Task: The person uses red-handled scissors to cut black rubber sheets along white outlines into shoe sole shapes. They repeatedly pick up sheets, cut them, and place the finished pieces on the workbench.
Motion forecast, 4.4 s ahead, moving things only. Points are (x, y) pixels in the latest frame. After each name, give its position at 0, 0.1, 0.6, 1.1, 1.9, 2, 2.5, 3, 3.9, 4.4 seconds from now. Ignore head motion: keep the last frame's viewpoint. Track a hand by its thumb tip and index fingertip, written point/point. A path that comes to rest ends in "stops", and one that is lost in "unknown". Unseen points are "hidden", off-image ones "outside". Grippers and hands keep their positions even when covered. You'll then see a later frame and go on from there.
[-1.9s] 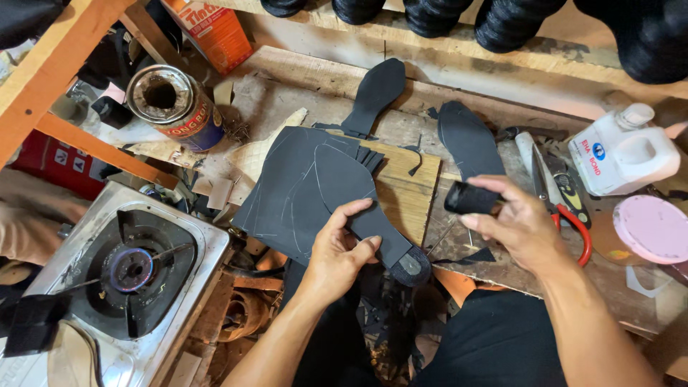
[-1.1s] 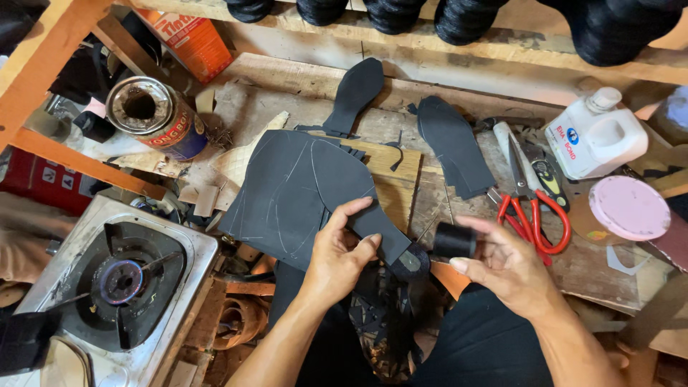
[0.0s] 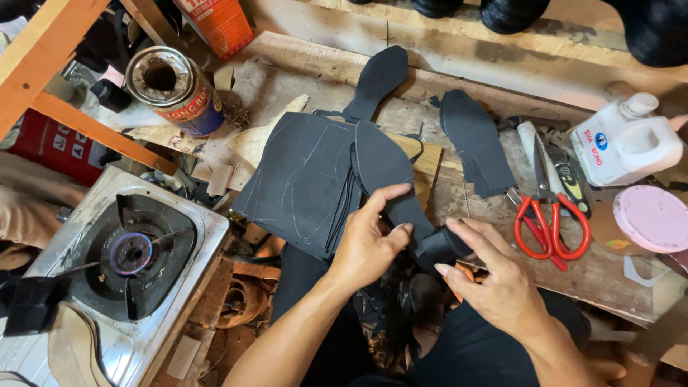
black rubber sole cutout: (389, 177) (389, 174) (392, 174) (383, 167) (380, 169) (381, 168) (384, 170) (378, 191) (327, 122) (327, 125)
black insole with grey shank: hidden hidden hidden hidden hidden hidden hidden (423, 222) (377, 188) (381, 188)
black heel block: (443, 246) (442, 242) (445, 245) (440, 236) (442, 243) (445, 244) (449, 250) (445, 297) hidden hidden
left hand: (409, 230)/(407, 190) (410, 227)/(409, 186) (415, 223)/(414, 185) (409, 213)/(404, 175) (407, 222)/(400, 182) (407, 225)/(402, 186) (411, 226)/(406, 184) (408, 251)/(401, 212) (351, 172)/(345, 139) (356, 175)/(347, 144)
right hand: (442, 272)/(449, 223) (440, 268)/(450, 220) (453, 268)/(449, 222) (461, 271)/(472, 210) (431, 264)/(446, 238) (434, 265)/(448, 238) (430, 265)/(455, 232) (427, 287)/(472, 250) (397, 282)/(396, 269) (369, 277)/(364, 239)

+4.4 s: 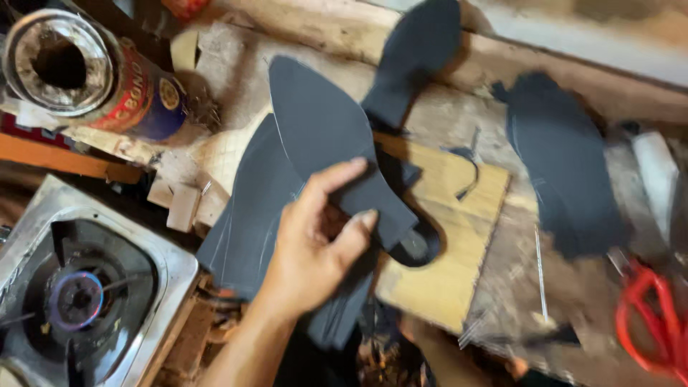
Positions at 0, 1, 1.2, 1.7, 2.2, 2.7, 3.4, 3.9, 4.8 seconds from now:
black rubber sole cutout: (331, 140) (338, 133) (356, 145) (394, 235) (409, 249) (416, 259) (400, 240) (395, 239) (396, 284)
black insole with grey shank: (412, 243) (407, 228) (423, 249) (467, 344) hidden hidden hidden hidden hidden
black heel block: hidden (407, 359) (489, 358) (505, 338) (508, 385) outside (486, 362) (485, 367) outside
left hand: (373, 219)/(361, 169) (371, 204)/(364, 161) (387, 216)/(384, 162) (428, 309)/(423, 257) (435, 329)/(434, 276) (449, 342)/(447, 288) (438, 318)/(428, 256) (435, 320)/(424, 260) (437, 376)/(431, 326)
right hand: (385, 300)/(380, 255) (397, 372)/(400, 329) (512, 370)/(497, 319) (495, 369)/(506, 313) outside/(516, 363) outside/(548, 381) outside/(543, 352) outside/(524, 358) outside

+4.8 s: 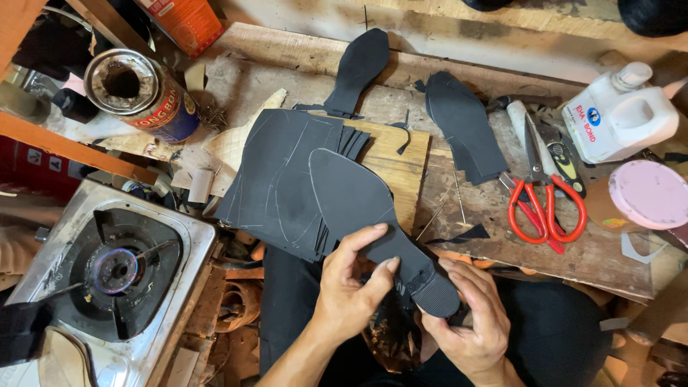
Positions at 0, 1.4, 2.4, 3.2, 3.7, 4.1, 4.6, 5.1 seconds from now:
black rubber sole cutout: (360, 206) (358, 216) (357, 187) (347, 181) (349, 192) (339, 214) (329, 212) (338, 193)
black insole with grey shank: hidden hidden hidden hidden hidden (360, 189) (382, 224) (403, 256)
black heel block: (435, 293) (440, 300) (426, 253) (413, 253) (423, 276) (420, 309) (391, 285) (459, 211)
left hand: (394, 265)/(386, 230) (399, 275)/(388, 237) (391, 237)/(380, 197) (379, 233)/(367, 193) (385, 251)/(372, 210) (380, 272)/(367, 237) (377, 258)/(357, 224) (370, 240)/(351, 194)
right hand: (428, 294)/(456, 270) (412, 290)/(448, 261) (434, 281)/(441, 235) (449, 273)/(447, 247) (421, 290)/(438, 251) (424, 310)/(459, 271) (413, 296)/(423, 275) (445, 226)/(477, 198)

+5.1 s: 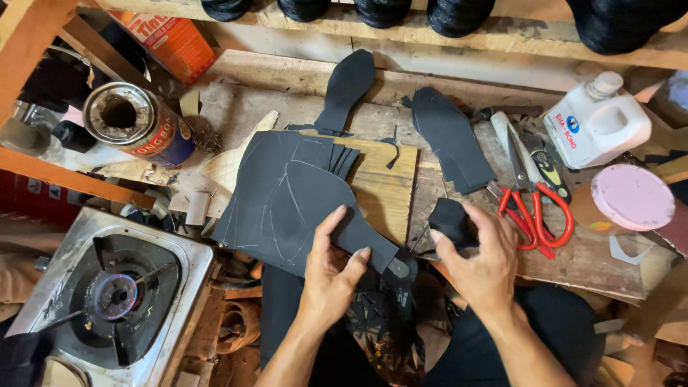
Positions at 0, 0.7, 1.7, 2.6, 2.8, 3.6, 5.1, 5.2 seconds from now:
black rubber sole cutout: (331, 209) (374, 181) (485, 124) (454, 142) stops
black insole with grey shank: (398, 268) (350, 186) (388, 189) (402, 141) stops
red-handled scissors: (525, 184) (525, 184) (525, 184) (525, 184) (525, 184) (516, 210) (524, 232) (505, 226)
black rubber sheet with white outlines: (263, 199) (263, 199) (263, 199) (278, 185) (282, 189) (287, 195) (405, 253) (400, 240)
left hand: (365, 254)/(344, 210) (399, 240)/(388, 190) (377, 214)/(373, 168) (328, 195)/(316, 167) (317, 222)/(278, 187) (322, 235)/(290, 186) (340, 264)/(353, 228) (370, 289)/(361, 236)
right hand: (437, 236)/(466, 208) (404, 259)/(414, 230) (507, 176)/(507, 149) (503, 224)/(507, 210) (527, 234)/(537, 217) (506, 256)/(506, 229) (463, 275)/(461, 240) (448, 267)/(459, 243)

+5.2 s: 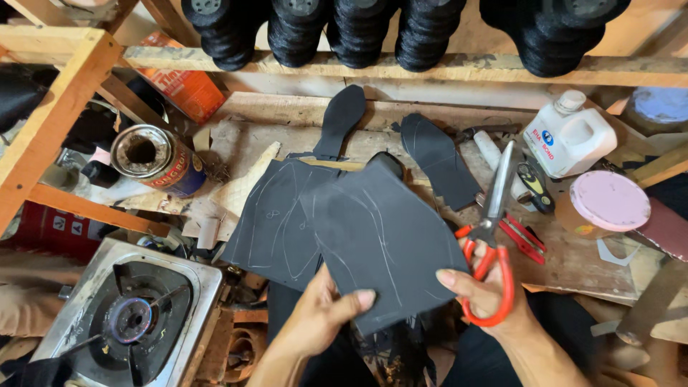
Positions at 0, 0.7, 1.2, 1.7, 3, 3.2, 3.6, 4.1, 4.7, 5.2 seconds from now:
red-handled scissors: (486, 231) (415, 303) (411, 302) (414, 302) (419, 301) (418, 301) (416, 298) (419, 303) (416, 287) (412, 289)
black rubber sheet with white outlines: (382, 242) (352, 206) (353, 210) (355, 210) (363, 217) (359, 219) (370, 228) (371, 232) (377, 243) (374, 248)
left hand: (368, 299)/(358, 251) (360, 259)/(347, 222) (361, 262)/(349, 227) (363, 263)/(351, 230) (375, 270)/(361, 231) (359, 253)/(344, 217) (371, 263)/(359, 230) (374, 265)/(362, 229) (368, 257)/(356, 227) (369, 265)/(355, 232)
right hand: (443, 277)/(453, 254) (413, 349)/(420, 338) (408, 346)/(412, 334) (414, 345)/(424, 347) (413, 341)/(430, 342) (414, 340)/(432, 343) (409, 329)/(419, 328) (413, 334)/(431, 343) (417, 328)/(421, 330) (407, 326)/(408, 318)

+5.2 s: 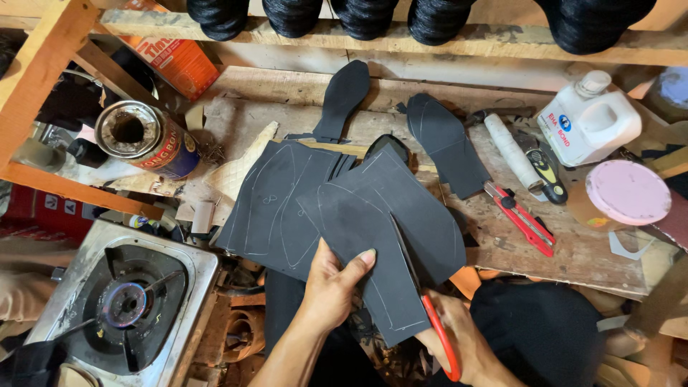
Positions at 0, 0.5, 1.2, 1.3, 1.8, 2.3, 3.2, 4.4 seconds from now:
red-handled scissors: (419, 288) (416, 283) (412, 283) (411, 285) (412, 287) (411, 284) (408, 243) (407, 273)
black rubber sheet with white outlines: (376, 236) (377, 245) (380, 253) (380, 254) (379, 260) (378, 264) (376, 260) (361, 261)
left hand: (371, 254)/(356, 219) (362, 241)/(349, 213) (364, 249)/(352, 217) (363, 250)/(351, 218) (363, 257)/(356, 223) (365, 260)/(359, 227) (372, 244)/(367, 211) (358, 239)/(356, 219)
right hand: (408, 316)/(409, 307) (401, 311)/(401, 306) (415, 317)/(414, 316) (414, 321)/(417, 323) (411, 324)/(406, 319) (412, 321)/(411, 319) (408, 276)/(404, 279) (403, 307)/(410, 306)

